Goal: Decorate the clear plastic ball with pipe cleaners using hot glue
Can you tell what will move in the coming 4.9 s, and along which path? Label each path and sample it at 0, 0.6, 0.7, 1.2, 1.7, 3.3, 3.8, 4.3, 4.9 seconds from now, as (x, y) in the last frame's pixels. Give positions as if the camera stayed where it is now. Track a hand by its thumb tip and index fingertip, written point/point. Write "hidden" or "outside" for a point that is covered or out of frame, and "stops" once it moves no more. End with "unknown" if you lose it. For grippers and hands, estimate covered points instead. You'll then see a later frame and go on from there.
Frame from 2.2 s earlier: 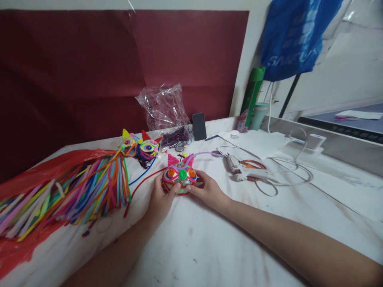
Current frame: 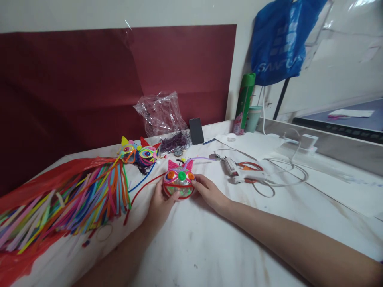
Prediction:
left hand: (178, 190)/(168, 175) (179, 193)/(168, 177) (179, 193)/(169, 177) (179, 192)/(169, 177) (175, 187)/(168, 177) (174, 186)/(167, 174) (165, 184)/(167, 178) unknown
right hand: (190, 181)/(187, 179) (188, 184)/(187, 179) (188, 185)/(187, 180) (187, 186)/(187, 181) (186, 188)/(186, 179) (184, 189)/(185, 180) (188, 182)/(188, 180) (188, 183)/(187, 180) (189, 187)/(187, 182)

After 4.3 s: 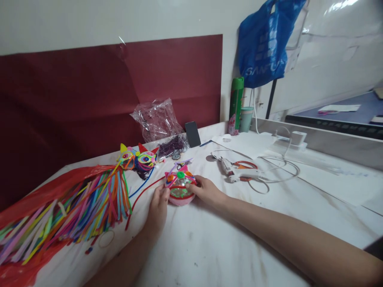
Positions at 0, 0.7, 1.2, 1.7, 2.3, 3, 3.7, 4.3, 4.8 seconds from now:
right hand: (186, 185)/(185, 182) (187, 188)/(185, 184) (187, 190)/(183, 183) (184, 195)/(184, 181) (195, 177)/(184, 180) (193, 180)/(186, 182) (192, 182)/(186, 183) (191, 183)/(184, 183) (190, 185)/(184, 184)

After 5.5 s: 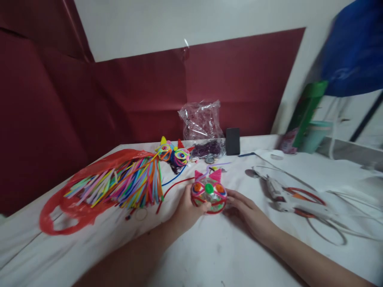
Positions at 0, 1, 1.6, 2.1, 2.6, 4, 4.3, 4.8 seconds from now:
clear plastic ball decorated with pipe cleaners and pink ears: (209, 194) (210, 192) (209, 193) (208, 191) (216, 198) (223, 204) stops
left hand: (209, 204)/(202, 187) (208, 201)/(199, 183) (209, 202)/(197, 181) (209, 199)/(197, 181) (212, 212)/(203, 184) (215, 217)/(210, 186) stops
right hand: (226, 196)/(220, 191) (225, 198)/(218, 188) (227, 195)/(218, 189) (225, 195)/(219, 187) (245, 190)/(236, 182) (235, 208)/(230, 210) (236, 212)/(227, 212) (236, 214)/(229, 215)

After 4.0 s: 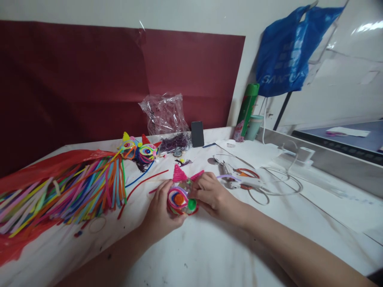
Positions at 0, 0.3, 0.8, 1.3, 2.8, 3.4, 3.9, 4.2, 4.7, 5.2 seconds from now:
left hand: (180, 210)/(173, 182) (180, 211)/(174, 182) (179, 209)/(173, 182) (179, 208)/(172, 182) (180, 209)/(172, 181) (178, 201)/(170, 179) (180, 192)/(173, 177) (180, 192)/(171, 178) (181, 195)/(169, 177) (179, 199)/(169, 178)

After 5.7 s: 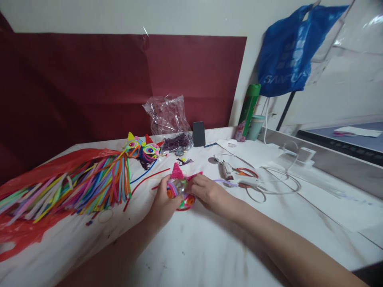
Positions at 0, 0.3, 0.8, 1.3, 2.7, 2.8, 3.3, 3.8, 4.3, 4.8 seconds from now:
left hand: (181, 196)/(173, 176) (180, 195)/(172, 175) (179, 195)/(173, 175) (179, 193)/(171, 175) (182, 193)/(172, 176) (183, 193)/(172, 176) (178, 189)/(172, 177) (181, 191)/(174, 178) (181, 194)/(172, 178) (180, 200)/(170, 179)
right hand: (191, 191)/(188, 198) (189, 192)/(186, 197) (188, 192)/(186, 197) (192, 189)/(189, 192) (193, 192)/(185, 193) (192, 191)/(185, 193) (194, 188)/(186, 190) (190, 199)/(182, 194) (190, 199)/(183, 197) (191, 199)/(182, 199)

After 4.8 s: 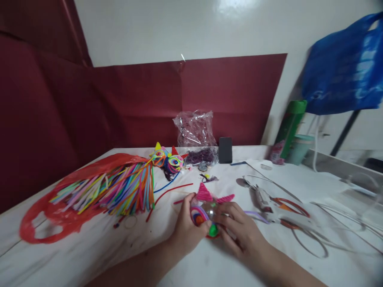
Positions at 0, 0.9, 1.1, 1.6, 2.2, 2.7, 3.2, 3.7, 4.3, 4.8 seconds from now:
clear plastic ball decorated with pipe cleaners and pink ears: (209, 215) (200, 206) (200, 206) (201, 205) stops
left hand: (206, 222)/(196, 195) (197, 210)/(188, 189) (198, 210)/(188, 190) (197, 211)/(188, 190) (196, 207)/(188, 189) (197, 208)/(189, 189) (197, 207)/(188, 189) stops
right hand: (221, 225)/(211, 222) (218, 226)/(219, 233) (219, 221)/(222, 233) (214, 225)/(217, 232) (215, 223)/(209, 224) (214, 223)/(208, 224) (213, 226)/(207, 227) (212, 227)/(207, 229) (215, 225)/(209, 228) (217, 222)/(213, 224)

